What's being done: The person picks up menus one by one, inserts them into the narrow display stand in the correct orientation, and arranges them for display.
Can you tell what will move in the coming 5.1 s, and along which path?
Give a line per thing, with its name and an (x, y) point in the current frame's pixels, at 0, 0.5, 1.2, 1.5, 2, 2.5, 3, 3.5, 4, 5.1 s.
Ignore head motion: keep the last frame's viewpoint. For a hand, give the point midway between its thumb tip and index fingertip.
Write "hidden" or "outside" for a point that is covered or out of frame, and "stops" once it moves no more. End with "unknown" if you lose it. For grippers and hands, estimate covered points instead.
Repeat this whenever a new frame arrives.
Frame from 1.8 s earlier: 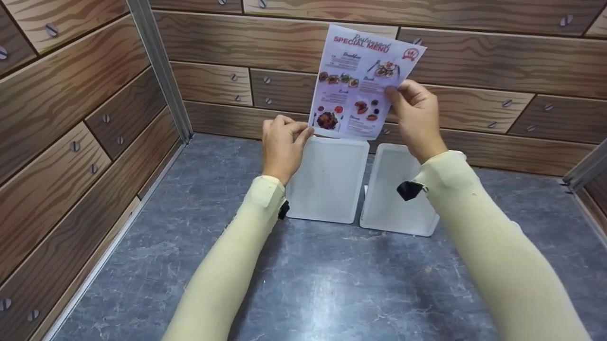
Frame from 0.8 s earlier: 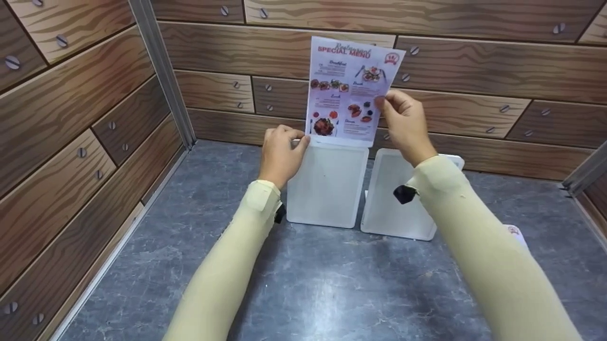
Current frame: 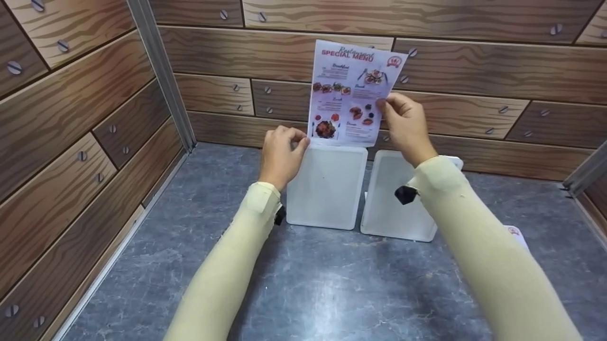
lilac special menu sheet: (353, 98) (347, 103) (336, 109) (335, 110) (331, 126) (330, 121) (328, 134) (329, 136) (327, 149) (327, 164)
left hand: (316, 146) (315, 146) (309, 141) (307, 132) (306, 128) (307, 121) (304, 129) (304, 125) (304, 138) (309, 140)
right hand: (380, 107) (379, 112) (369, 119) (371, 117) (371, 125) (373, 121) (368, 136) (370, 130) (367, 141) (369, 138)

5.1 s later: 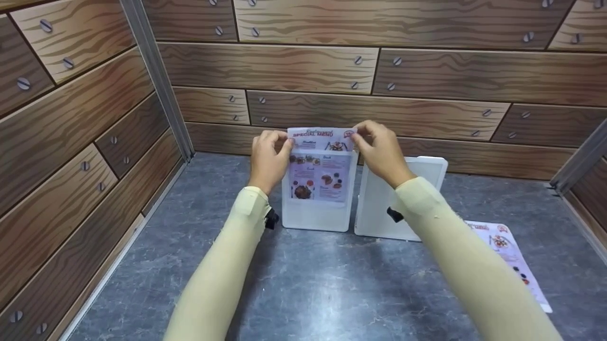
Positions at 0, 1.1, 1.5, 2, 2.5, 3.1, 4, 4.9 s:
lilac special menu sheet: (320, 168) (319, 176) (318, 186) (319, 188) (319, 185) (319, 180) (320, 189) (319, 190)
left hand: (301, 145) (301, 141) (302, 151) (307, 151) (310, 153) (298, 146) (307, 156) (291, 191)
right hand: (359, 142) (356, 147) (353, 155) (354, 156) (354, 152) (357, 151) (357, 157) (432, 193)

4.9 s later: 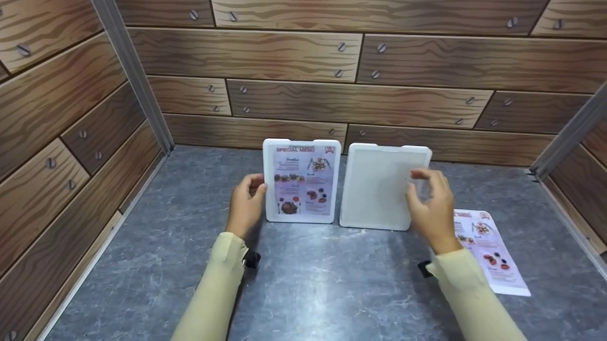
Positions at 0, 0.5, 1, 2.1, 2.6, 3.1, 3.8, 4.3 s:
lilac special menu sheet: (303, 182) (301, 182) (287, 181) stops
lilac special menu sheet: (485, 250) (485, 250) (485, 250) (485, 250) (485, 250) (485, 250) (479, 250) (455, 267)
white display stand: (301, 182) (299, 182) (284, 180) stops
left hand: (275, 184) (276, 193) (264, 190) (331, 213) (353, 225) (354, 224) (360, 225) (363, 233)
right hand: (416, 183) (440, 198) (460, 205) (460, 236) (416, 226) (413, 224) (444, 241) (429, 250)

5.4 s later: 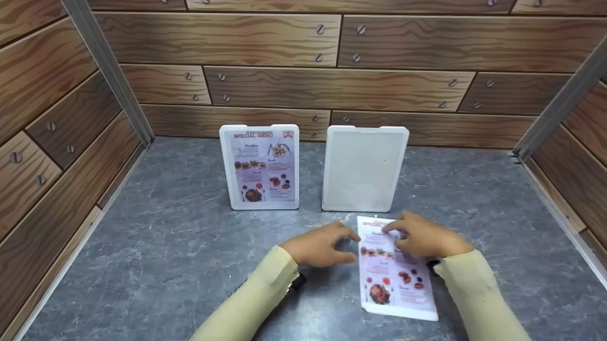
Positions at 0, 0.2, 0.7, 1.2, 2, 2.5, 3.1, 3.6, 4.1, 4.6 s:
lilac special menu sheet: (394, 264) (389, 264) (385, 264) (363, 259) (360, 261) (359, 262) (353, 265) (352, 264) (347, 263) (346, 264)
left hand: (365, 251) (369, 258) (366, 270) (359, 257) (352, 257) (350, 251) (343, 251) (339, 250) (335, 237) (330, 244)
right hand: (395, 240) (392, 235) (391, 237) (382, 234) (383, 236) (381, 234) (379, 235) (377, 237) stops

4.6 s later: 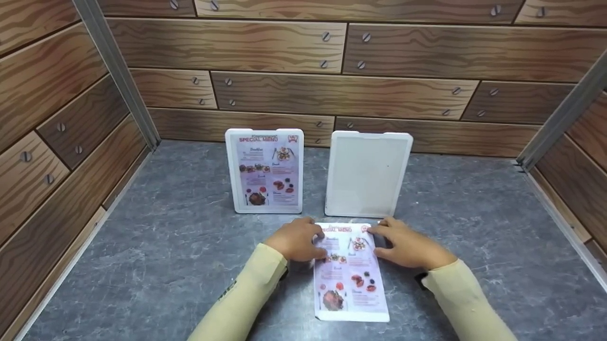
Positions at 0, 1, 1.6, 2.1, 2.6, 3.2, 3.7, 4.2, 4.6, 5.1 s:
lilac special menu sheet: (348, 269) (346, 273) (343, 271) (343, 271) (345, 262) (350, 252) (353, 242) (360, 228) (360, 218) (355, 228)
left hand: (332, 249) (329, 252) (327, 246) (329, 247) (332, 240) (336, 233) (334, 217) (337, 215) (336, 215) (336, 206)
right hand: (376, 242) (376, 244) (377, 244) (374, 240) (369, 225) (372, 228) (378, 217) (394, 203) stops

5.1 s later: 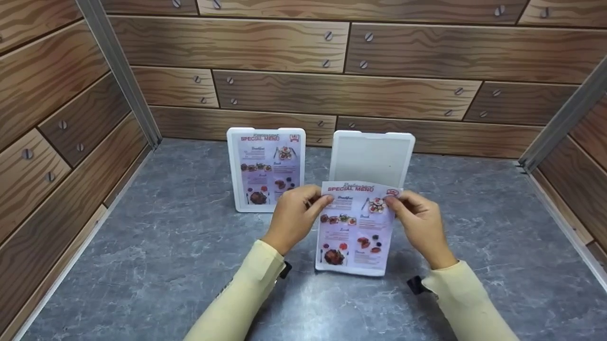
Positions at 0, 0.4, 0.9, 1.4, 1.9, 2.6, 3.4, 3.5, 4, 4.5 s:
lilac special menu sheet: (357, 228) (367, 215) (364, 215) (359, 210) (368, 197) (365, 206) (373, 196) (375, 197) (372, 198) (366, 201)
left hand: (337, 206) (346, 212) (342, 210) (339, 205) (342, 216) (341, 208) (351, 242) (351, 249) (345, 220) (340, 206)
right hand: (394, 204) (403, 197) (398, 200) (392, 204) (397, 199) (396, 201) (405, 195) (406, 194) (403, 196) (399, 198)

